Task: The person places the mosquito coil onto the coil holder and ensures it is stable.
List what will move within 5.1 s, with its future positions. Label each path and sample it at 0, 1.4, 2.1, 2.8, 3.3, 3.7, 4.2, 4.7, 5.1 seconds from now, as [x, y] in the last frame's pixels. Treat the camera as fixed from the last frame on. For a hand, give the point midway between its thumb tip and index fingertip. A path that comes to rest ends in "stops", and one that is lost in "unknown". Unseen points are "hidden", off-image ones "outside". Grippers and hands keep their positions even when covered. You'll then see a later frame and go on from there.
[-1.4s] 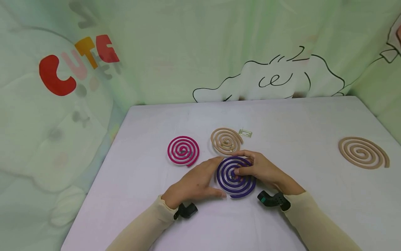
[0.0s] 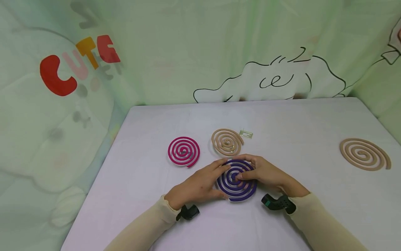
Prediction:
purple mosquito coil: [236, 179] [218, 180] [200, 181] [195, 179] stops
left hand: [238, 181] [218, 180] [199, 181] [195, 179] [195, 179] [195, 179] [195, 180] [195, 177] [195, 174]
right hand: [243, 168] [225, 169] [208, 171] [203, 170] [204, 170] [208, 168] [213, 168] [223, 165] [233, 162]

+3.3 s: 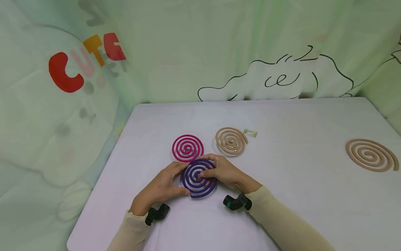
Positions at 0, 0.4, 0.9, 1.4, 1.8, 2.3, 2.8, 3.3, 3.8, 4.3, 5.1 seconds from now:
small metal coil holder: [251, 132] [251, 132] [251, 132] [251, 132] [251, 132] [251, 132] [251, 132] [251, 133] [251, 134] [254, 137] [257, 153]
left hand: [199, 177] [199, 177] [199, 178] [198, 175] [198, 172] [212, 161] [228, 156] [226, 161] [232, 165] [233, 168] [240, 173]
right hand: [207, 168] [212, 166] [217, 166] [227, 164] [237, 161] [258, 144] [266, 134] [262, 135] [263, 136] [267, 140] [271, 155]

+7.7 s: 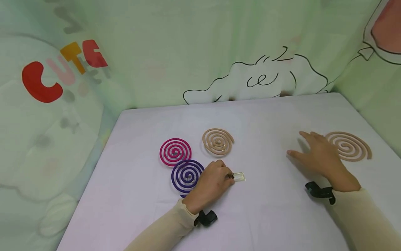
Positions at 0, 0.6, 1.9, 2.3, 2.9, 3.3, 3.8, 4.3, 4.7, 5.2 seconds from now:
tan mosquito coil: [347, 146] [345, 146] [321, 156] [306, 157] [283, 158] [268, 159] [258, 160] [258, 161] [255, 165] [254, 167]
left hand: [242, 179] [242, 178] [242, 179] [242, 178] [242, 178] [242, 178] [242, 177] [240, 185] [242, 188] [242, 189]
right hand: [304, 142] [352, 131] [337, 146] unknown

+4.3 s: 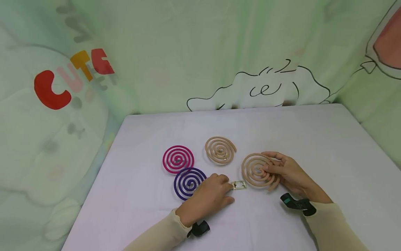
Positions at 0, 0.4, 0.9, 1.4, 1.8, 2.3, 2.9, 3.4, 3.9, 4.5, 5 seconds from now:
tan mosquito coil: [260, 171] [257, 175] [256, 177] [255, 178] [253, 179] [249, 181] [246, 183] [243, 179] [240, 181] [238, 183] [238, 183]
left hand: [242, 194] [243, 197] [243, 198] [245, 203] stops
right hand: [271, 161] [267, 163] [265, 165] [265, 166] [262, 166] [258, 168] [255, 170] [251, 166] [248, 168] [246, 169] [244, 170]

